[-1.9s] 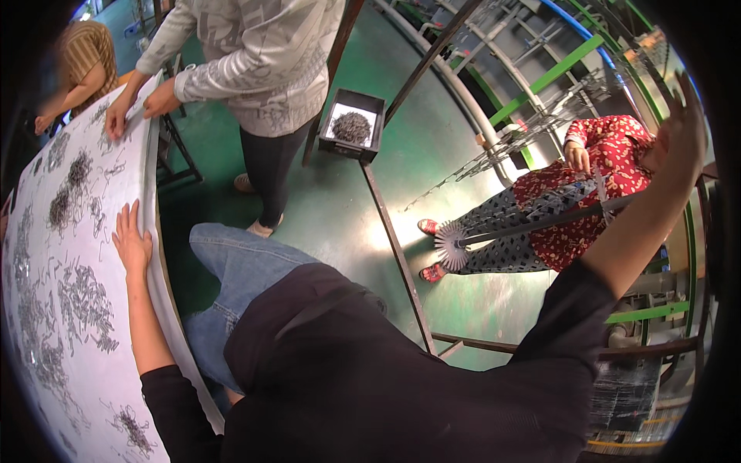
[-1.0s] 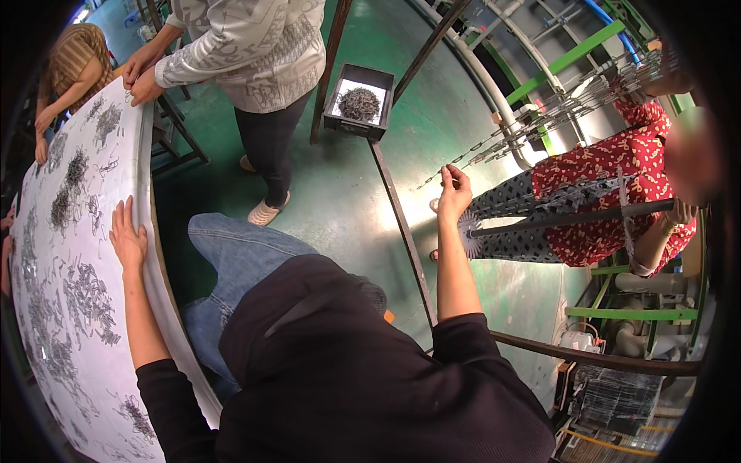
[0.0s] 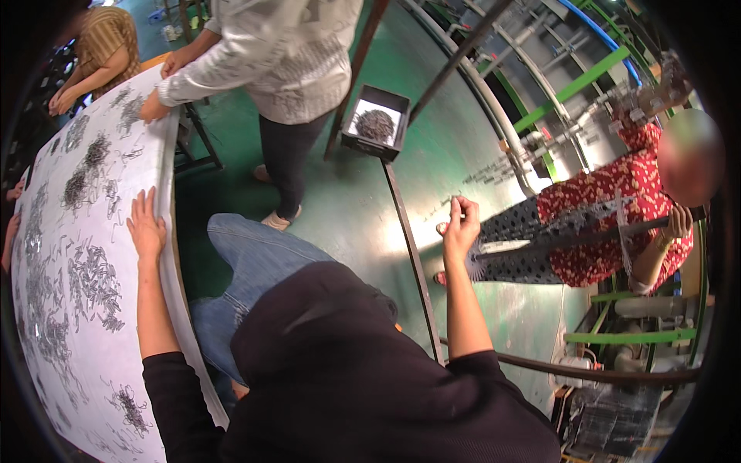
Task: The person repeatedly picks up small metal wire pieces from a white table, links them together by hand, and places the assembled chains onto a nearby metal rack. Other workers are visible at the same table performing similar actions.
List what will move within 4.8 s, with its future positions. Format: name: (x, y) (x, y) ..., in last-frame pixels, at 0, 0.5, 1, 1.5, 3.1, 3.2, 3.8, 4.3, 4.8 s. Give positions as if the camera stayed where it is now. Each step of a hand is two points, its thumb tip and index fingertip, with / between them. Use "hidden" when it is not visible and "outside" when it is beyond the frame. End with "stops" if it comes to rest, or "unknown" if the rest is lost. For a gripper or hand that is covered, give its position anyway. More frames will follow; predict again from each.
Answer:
linked metal wire chain: (440, 207) (312, 171) (183, 198) (173, 212) (154, 266) (155, 265) (158, 262) (150, 258) (158, 271)
small wire hook: hidden hidden hidden hidden (126, 218) (128, 217) (143, 243) (142, 247) hidden
left hand: (156, 222)/(152, 188) (160, 211)/(153, 201) (105, 254)/(92, 253) (130, 269)/(120, 258) (159, 274)/(154, 269) (161, 275)/(156, 269) (162, 269)/(155, 267) (161, 266)/(153, 263) (140, 284)/(136, 284)
right hand: (454, 201)/(454, 201) (345, 144)/(345, 145) (192, 185)/(189, 181) (176, 205)/(174, 201) (127, 209)/(126, 208) (123, 209)/(123, 208) (149, 243)/(147, 242) (144, 250)/(143, 245) (154, 258)/(153, 252)

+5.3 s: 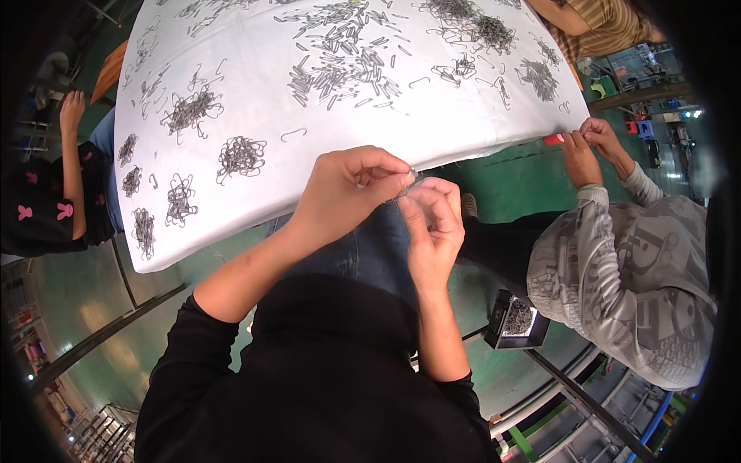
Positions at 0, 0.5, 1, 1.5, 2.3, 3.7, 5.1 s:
linked metal wire chain: (394, 199) (406, 184) (408, 206) (409, 214) (403, 221) (401, 188) (417, 194)
left hand: (404, 179)/(404, 175) (396, 192)/(403, 185) (397, 209)/(407, 200) (405, 220)/(409, 211) (398, 228)/(402, 218) (394, 195)/(399, 184) (398, 113)/(396, 108)
right hand: (399, 199)/(406, 195) (434, 92)/(452, 78) (442, 71)/(445, 70) (398, 81)/(397, 80) (445, 84)/(447, 84) (417, 86)/(427, 75) (440, 199)/(472, 192)

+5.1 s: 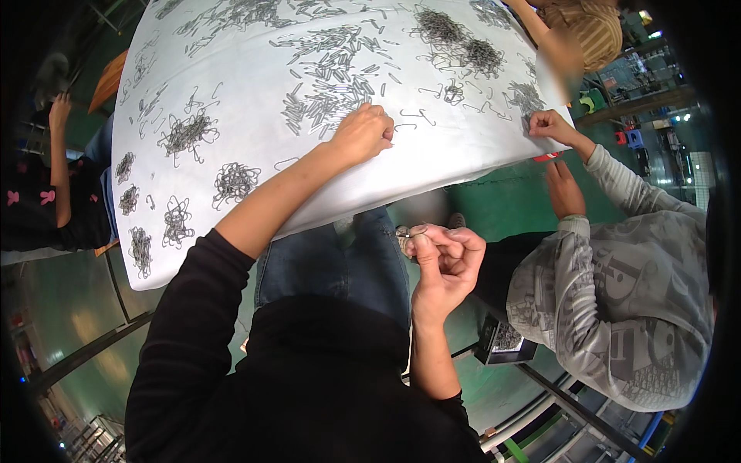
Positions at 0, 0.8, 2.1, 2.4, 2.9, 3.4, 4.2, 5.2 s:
linked metal wire chain: (398, 234) (385, 232) (392, 233) (381, 233) (379, 239) (385, 228) (391, 226) (380, 232)
small oval wire link: hidden hidden (364, 147) (373, 140) (399, 172) (393, 226) hidden hidden
small wire hook: hidden hidden hidden hidden hidden hidden (430, 153) (413, 229)
left hand: (386, 142)/(385, 138) (387, 230)/(393, 223) (385, 237)/(394, 223) (364, 147)/(365, 140) (392, 177)/(394, 171) (385, 227)/(391, 219) (385, 229)/(390, 220) (352, 136)/(354, 129)
right hand: (419, 239)/(450, 233) (394, 240)/(420, 233) (407, 233)/(432, 228) (413, 241)/(441, 243) (397, 241)/(420, 241) (392, 232)/(408, 227) (432, 162)/(431, 162) (406, 234)/(413, 230)

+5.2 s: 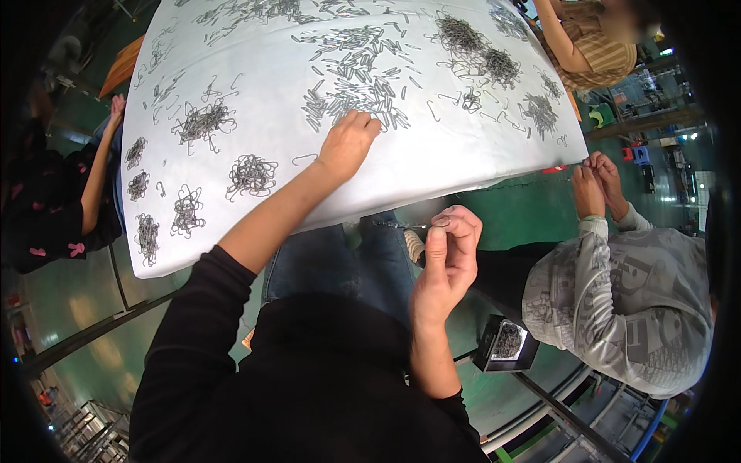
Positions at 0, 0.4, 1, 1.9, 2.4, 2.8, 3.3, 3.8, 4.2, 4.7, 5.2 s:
linked metal wire chain: (404, 226) (391, 230) (374, 213) (383, 227) (415, 213) (396, 222) (387, 228) (403, 210) (395, 218) stops
small oval wire link: hidden (402, 174) (402, 211) hidden hidden hidden hidden hidden hidden hidden hidden
small oval wire link: hidden hidden hidden hidden hidden hidden (412, 172) (420, 200) hidden hidden hidden
small wire hook: hidden hidden hidden hidden hidden hidden hidden hidden (453, 100) (433, 110) (431, 214)
left hand: (371, 136)/(373, 129) (397, 177)/(398, 169) (392, 219)/(394, 207) (398, 230)/(403, 216) (394, 203)/(397, 186) (368, 111)/(370, 107) (405, 174)/(407, 170) (407, 209)/(412, 199) (402, 226)/(411, 215) (396, 229)/(404, 219) (404, 228)/(413, 210)
right hand: (430, 228)/(437, 225) (407, 227)/(413, 224) (415, 179)/(413, 171) (445, 223)/(441, 215) (430, 219)/(436, 216) (416, 232)/(423, 229) (404, 225)/(410, 221) (402, 220)/(410, 216) (456, 107)/(457, 107) (435, 125)/(435, 124) (431, 220)/(437, 212)

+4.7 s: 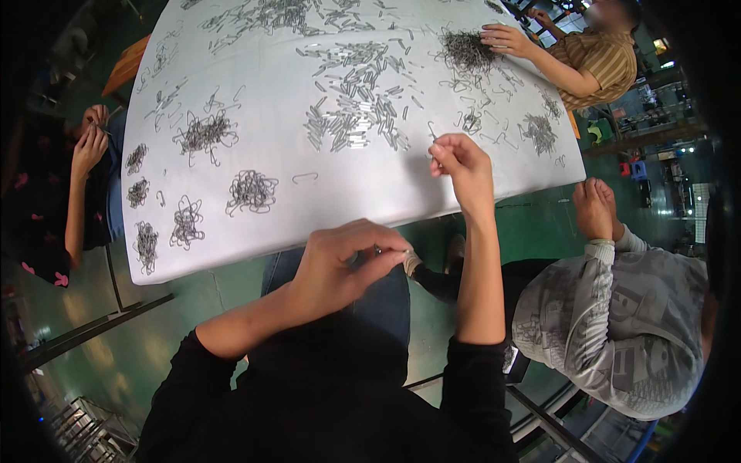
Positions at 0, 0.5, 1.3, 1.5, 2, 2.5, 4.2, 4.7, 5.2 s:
linked metal wire chain: (391, 251) (390, 250) (383, 250) (385, 250) (381, 251) (408, 246) (398, 255) (396, 236) (394, 242)
small wire hook: (433, 133) (427, 244) (418, 258) hidden hidden hidden hidden hidden hidden
small oval wire link: hidden hidden hidden (357, 142) (416, 209) hidden hidden hidden hidden
small wire hook: hidden hidden hidden hidden hidden hidden (435, 245) (426, 232) (434, 244)
left hand: (393, 255)/(401, 246) (401, 256)/(410, 239) (356, 148)/(353, 142) (357, 149)/(350, 147) (403, 219)/(410, 211) (394, 257)/(405, 246) (405, 254)/(416, 241) (398, 240)/(407, 217) (349, 156)/(347, 147)
right hand: (434, 149)/(434, 147) (427, 250)/(433, 242) (408, 259)/(419, 255) (411, 253)/(419, 250) (403, 242)/(409, 235) (457, 166)/(460, 153) (431, 258)/(433, 250) (417, 242)/(423, 238) (419, 247)/(430, 244)

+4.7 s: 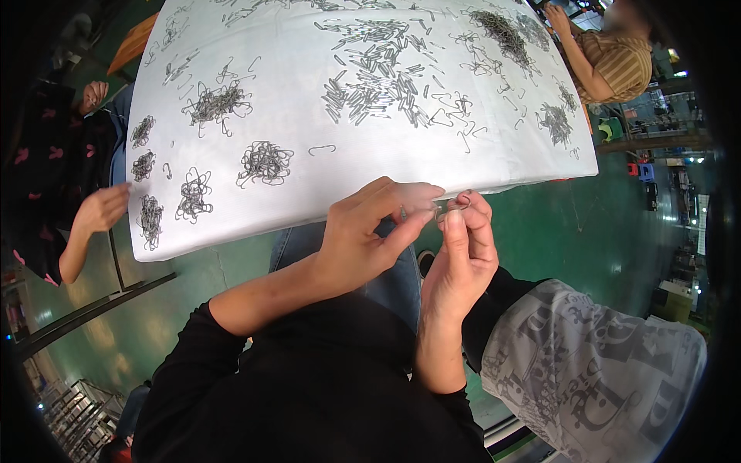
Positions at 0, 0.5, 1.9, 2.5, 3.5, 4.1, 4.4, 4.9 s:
linked metal wire chain: (421, 210) (419, 217) (409, 229) (406, 224) (439, 208) (416, 221) (448, 216) (419, 226)
small wire hook: (453, 207) (461, 220) hidden hidden hidden hidden hidden hidden
small oval wire link: hidden hidden (345, 117) (422, 180) hidden hidden hidden hidden
small wire hook: hidden hidden hidden hidden (483, 134) (465, 210) (471, 217) (452, 234)
left hand: (423, 215)/(435, 190) (369, 129)/(368, 121) (339, 120)/(333, 113) (413, 183)/(416, 175) (426, 215)/(431, 204) (427, 221)/(433, 212) (417, 209)/(421, 198) (378, 118)/(381, 112)
right hand: (444, 217)/(449, 213) (446, 222)/(457, 220) (427, 228)/(437, 224) (415, 226)/(427, 222) (480, 139)/(480, 136) (457, 221)/(464, 215) (452, 222)/(465, 219) (434, 235)/(451, 230)

